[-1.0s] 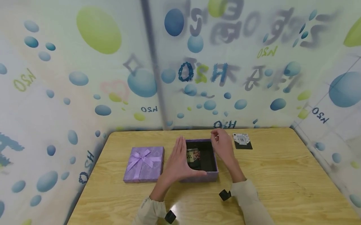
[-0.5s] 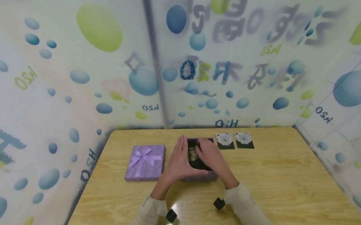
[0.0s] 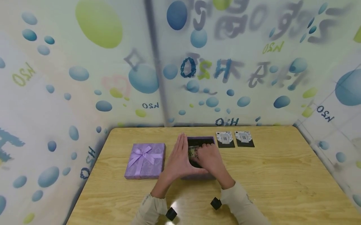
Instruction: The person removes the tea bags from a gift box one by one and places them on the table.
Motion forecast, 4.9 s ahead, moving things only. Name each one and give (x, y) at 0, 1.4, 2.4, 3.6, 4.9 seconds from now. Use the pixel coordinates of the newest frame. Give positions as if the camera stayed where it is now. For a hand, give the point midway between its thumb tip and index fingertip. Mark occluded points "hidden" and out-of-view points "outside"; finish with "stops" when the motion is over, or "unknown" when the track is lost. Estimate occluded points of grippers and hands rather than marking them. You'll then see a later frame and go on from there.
dark tea bag with pale green label: (193, 154) (194, 153) (193, 151) (193, 151) (209, 141)
right hand: (193, 158) (193, 157) (194, 151) (192, 147) (211, 137)

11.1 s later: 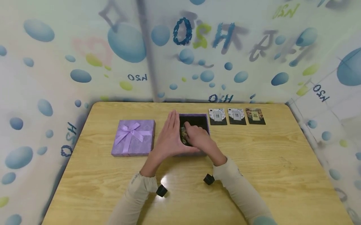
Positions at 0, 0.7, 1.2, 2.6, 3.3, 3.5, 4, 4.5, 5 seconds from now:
dark tea bag with pale yellow label: (184, 135) (184, 134) (184, 133) (191, 129) (211, 128) (213, 128) (221, 129) (221, 138) (222, 138)
right hand: (181, 132) (182, 130) (181, 129) (189, 121) (212, 119) (214, 119) (223, 120) (221, 129) (222, 129)

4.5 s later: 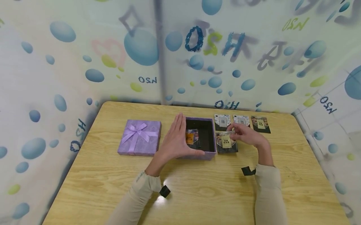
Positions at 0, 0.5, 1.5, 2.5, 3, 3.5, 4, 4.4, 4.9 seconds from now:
right hand: (226, 134) (227, 134) (223, 125) (191, 131) (190, 132) (189, 137) (186, 136) (184, 137) (181, 133)

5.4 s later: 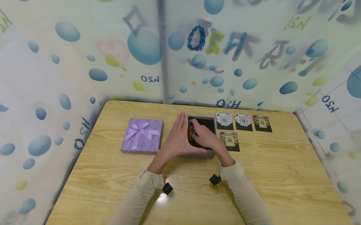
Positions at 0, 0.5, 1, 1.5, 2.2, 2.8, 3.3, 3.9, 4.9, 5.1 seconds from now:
dark tea bag with orange label: (192, 132) (194, 127) (195, 128) (203, 126) (211, 126) (215, 130) (231, 128) (245, 135) (252, 141) (252, 141)
right hand: (186, 127) (190, 120) (194, 118) (202, 117) (212, 117) (219, 119) (231, 119) (243, 126) (251, 134) (251, 135)

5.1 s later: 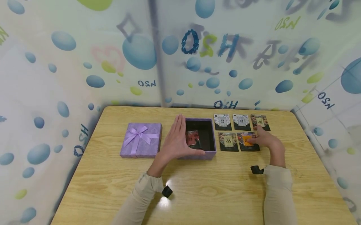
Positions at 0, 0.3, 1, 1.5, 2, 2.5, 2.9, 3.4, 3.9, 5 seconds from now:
right hand: (249, 134) (250, 134) (234, 133) (214, 130) (205, 130) (191, 136) (189, 135) (186, 135) (186, 138) (182, 133)

